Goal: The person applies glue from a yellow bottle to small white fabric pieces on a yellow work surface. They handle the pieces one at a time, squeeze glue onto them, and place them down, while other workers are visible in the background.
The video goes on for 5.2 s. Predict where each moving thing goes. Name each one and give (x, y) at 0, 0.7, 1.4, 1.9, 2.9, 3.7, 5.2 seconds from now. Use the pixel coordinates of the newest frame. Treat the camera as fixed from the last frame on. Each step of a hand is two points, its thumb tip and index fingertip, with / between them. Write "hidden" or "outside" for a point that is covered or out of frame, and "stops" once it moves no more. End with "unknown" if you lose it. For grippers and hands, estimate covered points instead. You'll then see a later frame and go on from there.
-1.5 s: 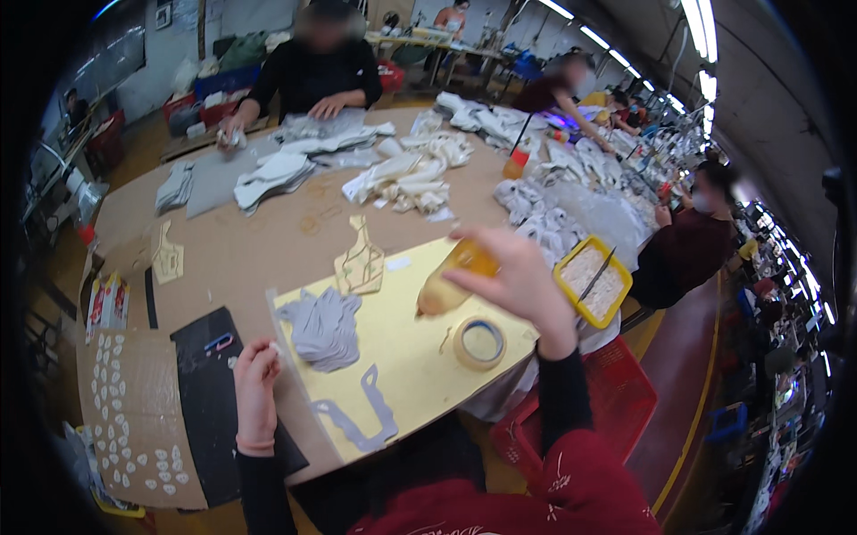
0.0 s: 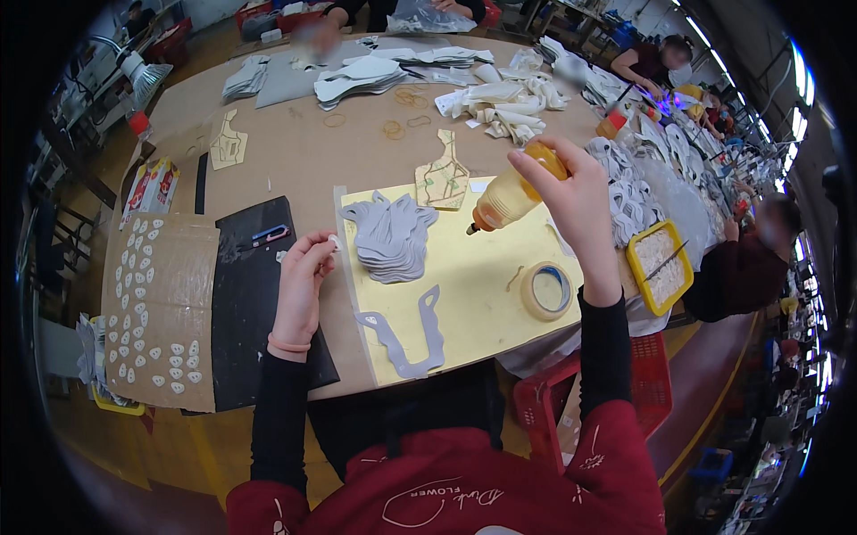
yellow glue squeeze bottle: (517, 189) (527, 197) (562, 185) (559, 206) (544, 203) (541, 207) (477, 305)
left hand: (328, 245)/(334, 238) (332, 249)/(338, 241) (334, 246)/(340, 239) (332, 245)/(337, 238) (335, 247)/(339, 238) (314, 248)/(319, 240) (320, 72)/(323, 69)
right hand: (518, 160)/(535, 151) (527, 171)/(548, 154) (566, 162)/(580, 148) (565, 187)/(576, 171) (547, 191)/(563, 169) (537, 193)/(562, 170) (520, 295)/(511, 289)

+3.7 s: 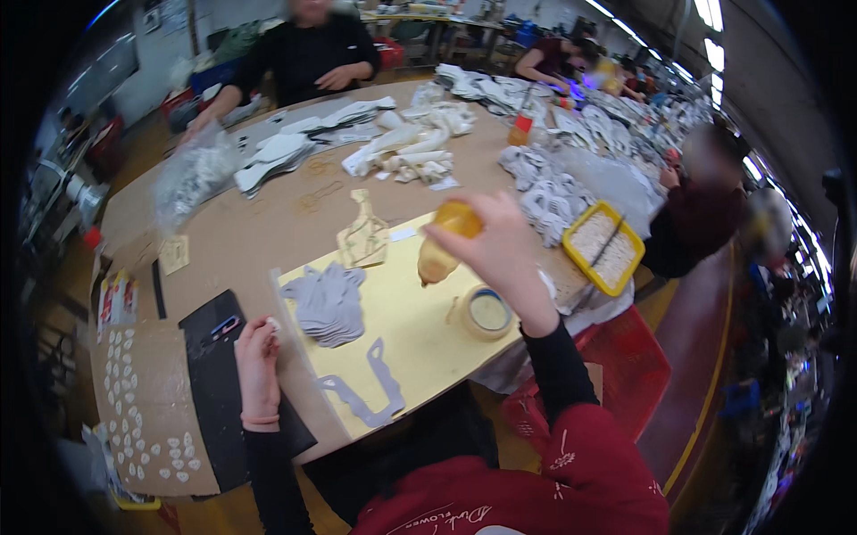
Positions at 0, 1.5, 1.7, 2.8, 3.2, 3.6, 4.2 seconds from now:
yellow glue squeeze bottle: (447, 242) (433, 344) (440, 358) (453, 299) (451, 283) (458, 277) (412, 278)
small white fabric piece: (273, 326) hidden hidden (294, 290) (349, 368) (367, 354) (393, 353)
left hand: (269, 327)/(272, 319) (247, 157)/(250, 153) (243, 154)/(244, 155) (289, 295)/(294, 286) (345, 372)/(345, 359) (364, 363)/(358, 349) (387, 359)/(388, 348)
right hand: (438, 230)/(460, 201) (470, 323)/(463, 319) (476, 345)/(470, 336) (494, 292)/(481, 278) (485, 254)/(479, 240) (471, 247)/(477, 208) (393, 285)/(409, 223)

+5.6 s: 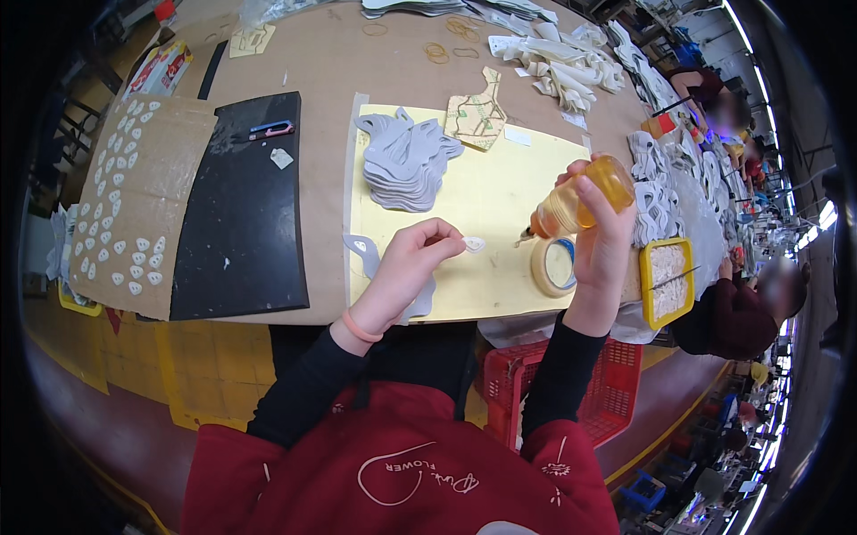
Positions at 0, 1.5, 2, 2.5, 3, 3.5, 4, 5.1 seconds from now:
yellow glue squeeze bottle: (580, 199) (628, 218) (634, 220) (632, 219) (695, 294) (629, 297) (682, 330) (663, 293)
small white fabric piece: (474, 245) (434, 238) (433, 239) (432, 239) (428, 239) (423, 240) hidden (449, 242)
left hand: (460, 242)/(462, 248) (423, 240)/(427, 242) (423, 241)/(426, 243) (421, 240)/(424, 242) (417, 242)/(418, 244) (411, 242)/(412, 242) unknown
right hand: (582, 179)/(590, 157) (650, 192)/(644, 180) (688, 216)/(660, 182) (644, 207)/(661, 183) (711, 290)/(723, 277) (631, 283)/(638, 282) (690, 318)/(698, 322) (683, 289)/(685, 269)

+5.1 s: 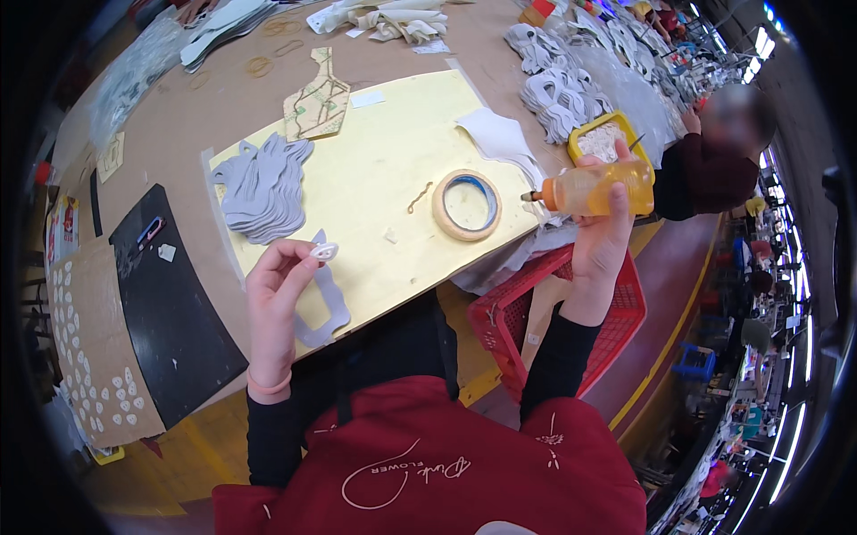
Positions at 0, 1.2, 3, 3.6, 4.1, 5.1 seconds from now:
yellow glue squeeze bottle: (597, 190) (538, 166) (573, 177) (570, 165) (576, 124) hidden
small white fabric piece: (324, 251) (314, 262) hidden (308, 265) (296, 257) (266, 190)
right hand: (617, 177)/(615, 150) (546, 135)/(539, 126) (644, 169)/(590, 128) (613, 151)/(594, 120) (599, 91)/(588, 62) unknown

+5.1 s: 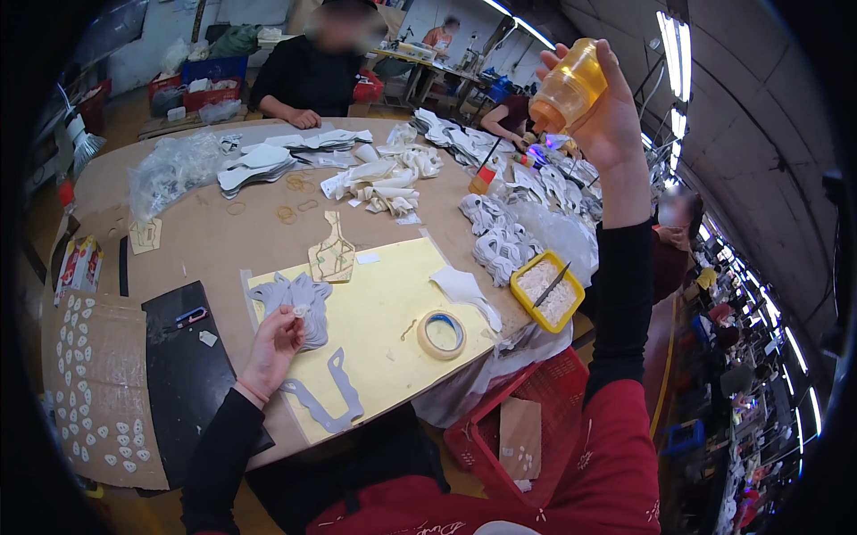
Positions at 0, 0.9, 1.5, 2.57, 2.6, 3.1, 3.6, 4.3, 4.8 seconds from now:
yellow glue squeeze bottle: (569, 88) (455, 267) (443, 261) (454, 256) (454, 256) (461, 246) (459, 250) (466, 256) (459, 252)
small white fabric piece: (300, 312) (309, 318) (336, 358) stops
left hand: (288, 316)/(290, 315) (299, 318)/(301, 321) (327, 356)/(325, 359) stops
right hand: (607, 50)/(561, 49) (488, 237)/(486, 220) (438, 244)/(441, 227) unknown

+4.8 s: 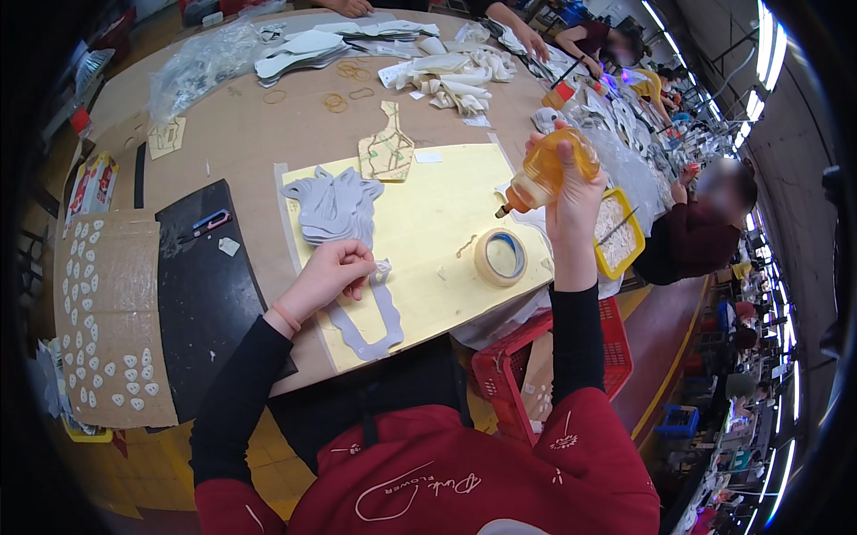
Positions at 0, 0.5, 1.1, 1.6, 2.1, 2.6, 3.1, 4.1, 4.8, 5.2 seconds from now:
yellow glue squeeze bottle: (549, 171) (540, 173) (543, 167) (561, 169) (573, 167) (566, 169) (552, 192) (522, 288) (474, 327) (518, 313)
small white fabric piece: (382, 269) (383, 268) (374, 271) (372, 270) (376, 270) (379, 269) (410, 270) (405, 302) stops
left hand: (373, 266)/(371, 270) (373, 266)/(370, 270) (369, 267)/(367, 272) (368, 267)/(365, 271) (368, 266)/(366, 271) (373, 268)/(371, 273) (402, 266)/(399, 267) (495, 257)/(449, 187) (457, 271)/(383, 177) (502, 315)/(441, 225)
right hand: (564, 141)/(553, 126) (562, 141)/(552, 121) (565, 141)/(557, 122) (554, 151)/(564, 125) (579, 145)/(586, 121) (579, 143)/(584, 117) (561, 170)/(567, 139) (580, 290)/(541, 196) (553, 329)/(508, 228) (564, 265)/(499, 202)

